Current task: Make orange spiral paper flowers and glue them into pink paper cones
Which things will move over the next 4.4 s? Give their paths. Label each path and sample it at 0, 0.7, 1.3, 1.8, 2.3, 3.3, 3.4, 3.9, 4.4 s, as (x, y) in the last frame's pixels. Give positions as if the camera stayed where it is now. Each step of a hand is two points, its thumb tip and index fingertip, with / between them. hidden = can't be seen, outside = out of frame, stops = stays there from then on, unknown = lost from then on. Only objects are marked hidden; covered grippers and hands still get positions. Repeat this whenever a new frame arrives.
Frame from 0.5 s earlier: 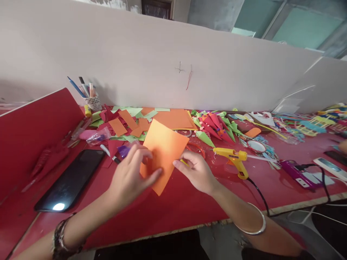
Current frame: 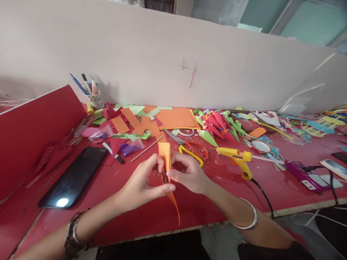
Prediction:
orange folding paper: (167, 173) (166, 176) (164, 173) (173, 187) (173, 189) (174, 190) (176, 190) (199, 185) (209, 177)
left hand: (173, 183)/(161, 176) (168, 180)/(164, 149) (144, 158)/(148, 144) (140, 175)/(140, 176) (158, 176)/(160, 164) (159, 176)/(161, 162) (159, 176)/(161, 163) (160, 176)/(161, 163) (163, 193)/(164, 167)
right hand: (166, 174)/(169, 175) (162, 172)/(166, 175) (181, 156)/(176, 158) (187, 155)/(190, 155) (187, 164)/(190, 162) (194, 174)/(192, 162) (196, 174)/(194, 163) (209, 178)/(207, 167) (222, 174)/(216, 171)

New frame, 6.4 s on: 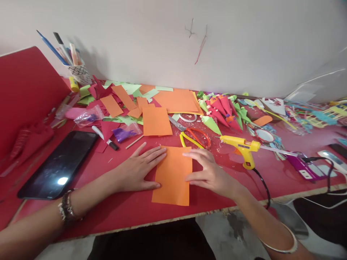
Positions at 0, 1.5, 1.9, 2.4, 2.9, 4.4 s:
orange folding paper: (173, 175) (168, 169) (167, 168) (167, 167) (167, 166) (170, 165)
left hand: (160, 186)/(169, 154) (164, 184)/(166, 152) (163, 189)/(165, 152) (160, 195)/(166, 163) (156, 198)/(168, 171) (152, 199)/(166, 172)
right hand: (190, 179)/(186, 181) (172, 162)/(177, 164) (172, 161)/(176, 164) (172, 160)/(176, 165) (172, 160)/(176, 165) (199, 166)/(190, 157)

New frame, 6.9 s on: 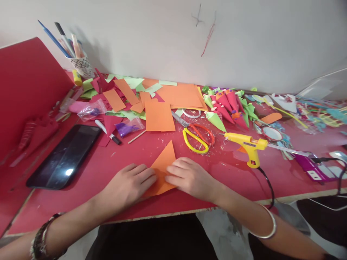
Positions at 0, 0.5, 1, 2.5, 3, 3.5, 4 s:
orange folding paper: (162, 172) (160, 164) (162, 168) (161, 163) stops
left hand: (151, 185)/(155, 181) (153, 177)/(143, 181) (148, 179)/(153, 178) (133, 185)/(154, 179) (132, 195)/(149, 179) (125, 190)/(143, 181) (124, 191)/(143, 183)
right hand: (172, 181)/(169, 181) (166, 174)/(168, 173) (169, 179)/(165, 177) (166, 170)/(169, 168) (163, 182)/(151, 179) (185, 179)/(171, 174) (172, 177)/(164, 157)

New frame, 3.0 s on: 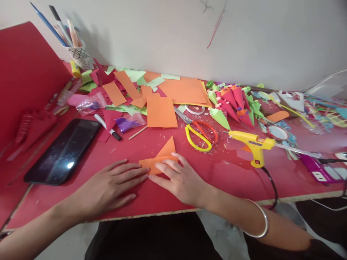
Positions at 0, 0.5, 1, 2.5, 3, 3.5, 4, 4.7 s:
orange folding paper: (162, 159) (162, 162) (161, 161) (172, 159) (172, 159) (173, 160) (169, 158) (166, 157)
narrow orange paper strip: hidden hidden hidden hidden hidden (182, 156) (191, 159) (197, 159)
left hand: (132, 192)/(149, 176) (125, 187)/(143, 178) (124, 188)/(143, 180) (163, 161)/(163, 146) (164, 161)/(162, 152) (164, 162)/(168, 152) (163, 165)/(177, 156) (163, 174)/(184, 163)
right hand: (164, 180)/(152, 176) (186, 176)/(173, 171) (174, 175)/(166, 154) (177, 148)/(171, 140) (179, 148)/(172, 143) (182, 154)/(181, 141) (190, 155)/(184, 148) (196, 159)/(190, 153)

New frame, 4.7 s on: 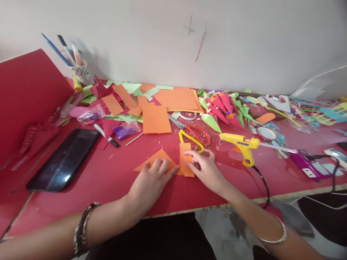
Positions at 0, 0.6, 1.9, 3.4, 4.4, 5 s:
orange folding paper: (162, 161) (161, 162) (159, 165) (166, 174) (165, 165) (165, 166)
narrow orange paper strip: (187, 160) (199, 151) (131, 98) stops
left hand: (159, 178)/(179, 166) (162, 174)/(179, 164) (145, 136)/(144, 122) (143, 175)/(154, 177) (152, 172)/(145, 178) (151, 169)/(143, 178)
right hand: (190, 162)/(184, 157) (201, 155)/(195, 154) (166, 133)/(161, 126) (183, 174)/(180, 177) (178, 165)/(185, 171) (179, 161)/(186, 170)

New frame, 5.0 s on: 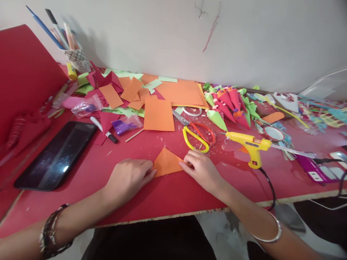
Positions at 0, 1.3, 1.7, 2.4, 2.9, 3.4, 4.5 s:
orange folding paper: (166, 164) (167, 163) (166, 163) (168, 163) (166, 164) (168, 150) (162, 163)
left hand: (152, 168)/(144, 177) (147, 178)/(165, 164) (146, 179)/(166, 162) (147, 179)/(166, 162) (155, 179)/(171, 157) (161, 159)/(166, 158) (124, 138)/(129, 137)
right hand: (182, 161)/(189, 170) (162, 199)/(152, 181) (164, 201)/(157, 178) (198, 169)/(193, 160) (181, 167)/(172, 156) (179, 152)/(175, 147) (181, 154)/(196, 164)

